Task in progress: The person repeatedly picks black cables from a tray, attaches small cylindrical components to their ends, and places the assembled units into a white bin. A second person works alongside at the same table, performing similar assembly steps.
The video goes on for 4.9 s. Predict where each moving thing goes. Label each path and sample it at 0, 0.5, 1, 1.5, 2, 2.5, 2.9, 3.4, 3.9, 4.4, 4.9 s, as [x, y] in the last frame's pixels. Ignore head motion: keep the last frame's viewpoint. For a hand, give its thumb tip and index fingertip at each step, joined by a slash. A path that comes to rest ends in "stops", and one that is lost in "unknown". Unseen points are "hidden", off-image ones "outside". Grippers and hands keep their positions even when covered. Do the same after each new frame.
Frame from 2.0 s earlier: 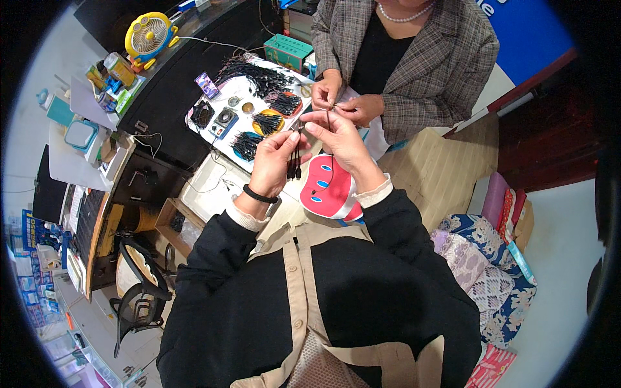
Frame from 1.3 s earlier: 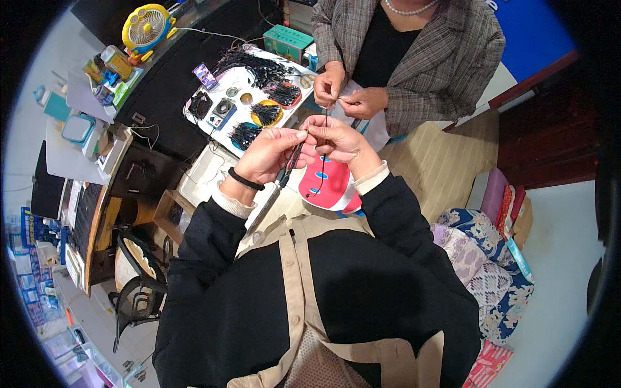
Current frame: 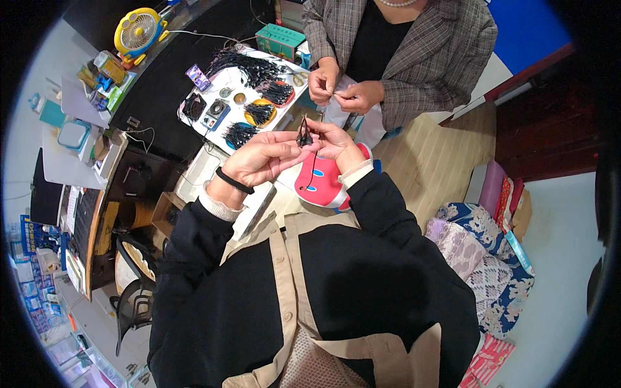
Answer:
bundle of short black cables: [304, 134] [312, 131] [301, 155] [304, 151] [298, 165] [283, 174] [268, 172] [229, 196] [188, 248] [189, 288] [212, 296]
single black cable: [313, 165] [311, 164] [329, 150] [323, 170] [322, 155] [323, 147] [308, 159] [245, 177] [206, 264] hidden hidden
left hand: [295, 146]/[309, 134] [296, 134]/[303, 123] [294, 148]/[301, 150] [295, 142]/[306, 145] [295, 146]/[308, 152] [290, 152]/[300, 154] [272, 151]/[283, 155] [223, 178]/[234, 171] [188, 239]/[197, 237] [183, 271]/[199, 272] [213, 287]/[229, 287]
right hand: [308, 119]/[302, 123] [309, 121]/[305, 123] [312, 121]/[311, 126] [303, 135]/[304, 140] [304, 135]/[302, 139] [297, 144]/[294, 144] [298, 135]/[284, 138] [244, 182]/[245, 176] [196, 243]/[203, 233] [193, 264]/[195, 260] [215, 274]/[208, 260]

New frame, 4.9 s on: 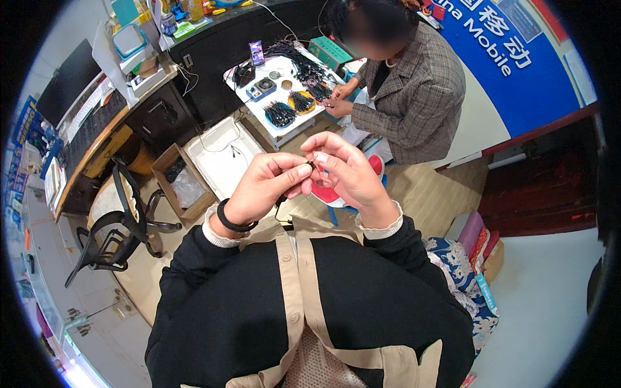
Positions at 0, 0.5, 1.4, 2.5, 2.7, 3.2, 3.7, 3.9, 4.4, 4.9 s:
bundle of short black cables: [294, 182] [288, 189] [287, 209] [300, 226] [300, 226] [292, 225] [278, 204] stops
red and white child's chair: [344, 186] [344, 186] [349, 175] [354, 186] [355, 188] [354, 184] [354, 180] [321, 207] stops
left hand: [307, 168]/[318, 176] [303, 173]/[313, 176] [296, 198]/[302, 204] [303, 221]/[308, 225] [304, 220]/[308, 225] [297, 221]/[302, 225] [286, 195]/[292, 200] [283, 187]/[291, 190] [281, 191]/[291, 194] [286, 193]/[294, 193]
right hand: [318, 154]/[309, 147] [311, 160]/[301, 148] [344, 192]/[343, 196] [366, 212]/[369, 216] [364, 217]/[367, 216] [368, 214]/[368, 213] [367, 206]/[366, 210] [356, 181]/[352, 183] [294, 178]/[301, 187] [289, 186]/[299, 186]

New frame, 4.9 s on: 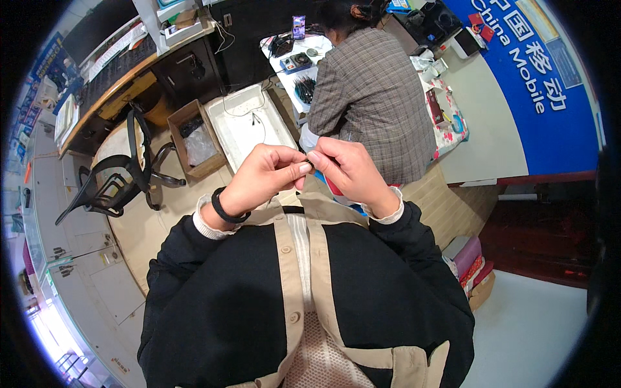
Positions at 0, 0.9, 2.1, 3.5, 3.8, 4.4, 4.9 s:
bundle of short black cables: [291, 175] [293, 181] [300, 179] [303, 187] [303, 185] [301, 196] [297, 178]
left hand: [307, 166]/[315, 168] [310, 171]/[313, 180] [310, 178]/[314, 169] [314, 181]/[321, 185] [314, 177]/[321, 174] [307, 173]/[317, 174] [308, 181]/[313, 177]
right hand: [313, 158]/[322, 162] [330, 153]/[333, 163] [334, 173]/[333, 163] [333, 185]/[333, 166] [335, 178]/[339, 171] [336, 176]/[334, 166] [330, 181]/[326, 174]

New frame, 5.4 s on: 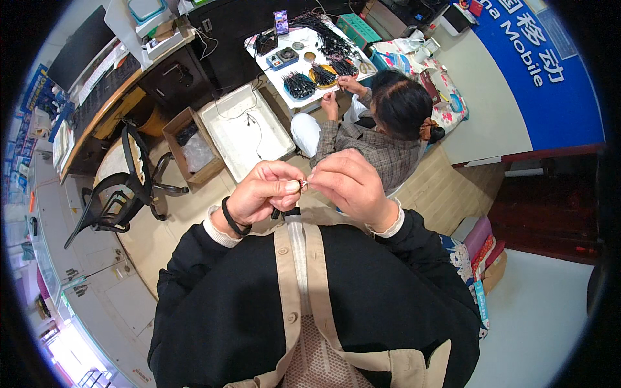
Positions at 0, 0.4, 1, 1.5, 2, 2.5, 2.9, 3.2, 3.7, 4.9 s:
bundle of short black cables: [286, 197] [283, 183] [278, 204] [250, 149] [277, 107] [270, 96] [273, 72] [298, 51] [304, 59] [276, 55]
left hand: [293, 183]/[303, 182] [300, 184]/[305, 179] [286, 176]/[297, 181] [261, 147]/[265, 140] [283, 112]/[286, 107] [274, 101]/[278, 97] [282, 72]/[278, 72] [303, 54]/[302, 52] [306, 60]/[306, 59] [278, 55]/[278, 54]
right hand: [316, 185]/[318, 176] [316, 175]/[311, 178] [302, 175]/[304, 170] [284, 145]/[285, 130] [297, 109]/[301, 104] [289, 96]/[292, 93] [296, 121]/[296, 124] [287, 181]/[289, 185] [291, 187]/[292, 189] [284, 186]/[285, 188]

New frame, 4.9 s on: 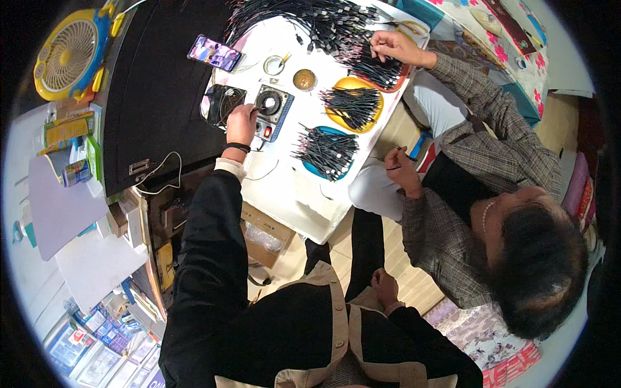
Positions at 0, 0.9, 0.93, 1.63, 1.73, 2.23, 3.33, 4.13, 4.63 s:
bundle of short black cables: [252, 113] [259, 101] [259, 101] [222, 167] [218, 192] [275, 201] hidden hidden hidden
bundle of short black cables: hidden hidden hidden hidden hidden hidden [327, 142] [312, 148] [300, 160]
left hand: [257, 110]/[255, 107] [258, 103]/[259, 103] [258, 103]/[259, 103] [218, 153]/[218, 150] [214, 180]/[214, 176] [265, 189]/[268, 187] [312, 174]/[315, 169] [311, 146]/[311, 138] [294, 147]/[298, 148]
right hand: [374, 276]/[376, 275] [373, 277]/[375, 276] [373, 277]/[375, 276] [374, 271]/[376, 271] [373, 272]/[376, 272] [376, 284]/[379, 284] [330, 130]/[335, 126] [327, 135]/[330, 129] [348, 89]/[348, 84]

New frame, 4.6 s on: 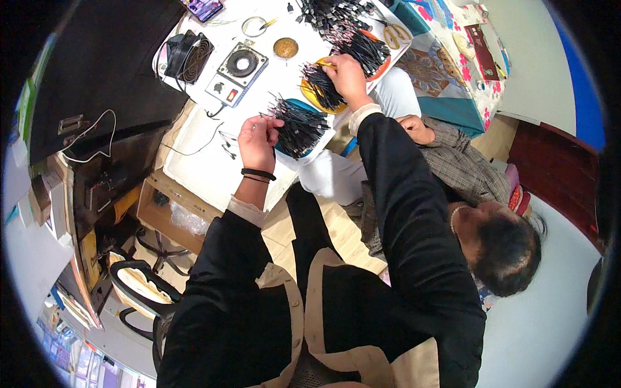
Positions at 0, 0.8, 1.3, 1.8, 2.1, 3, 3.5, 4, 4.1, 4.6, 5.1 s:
bundle of short black cables: [267, 131] [290, 118] [290, 136] [223, 334] outside outside outside outside outside outside outside
single black cable: hidden hidden [366, 44] [254, 328] outside hidden hidden hidden hidden hidden hidden
left hand: [263, 116]/[267, 118] [289, 102]/[292, 105] [283, 118]/[292, 123] [197, 323]/[211, 316] outside outside outside outside outside outside outside
right hand: [326, 68]/[327, 64] [313, 84]/[314, 82] [367, 35]/[370, 32] [258, 334]/[255, 323] outside outside outside outside outside outside outside

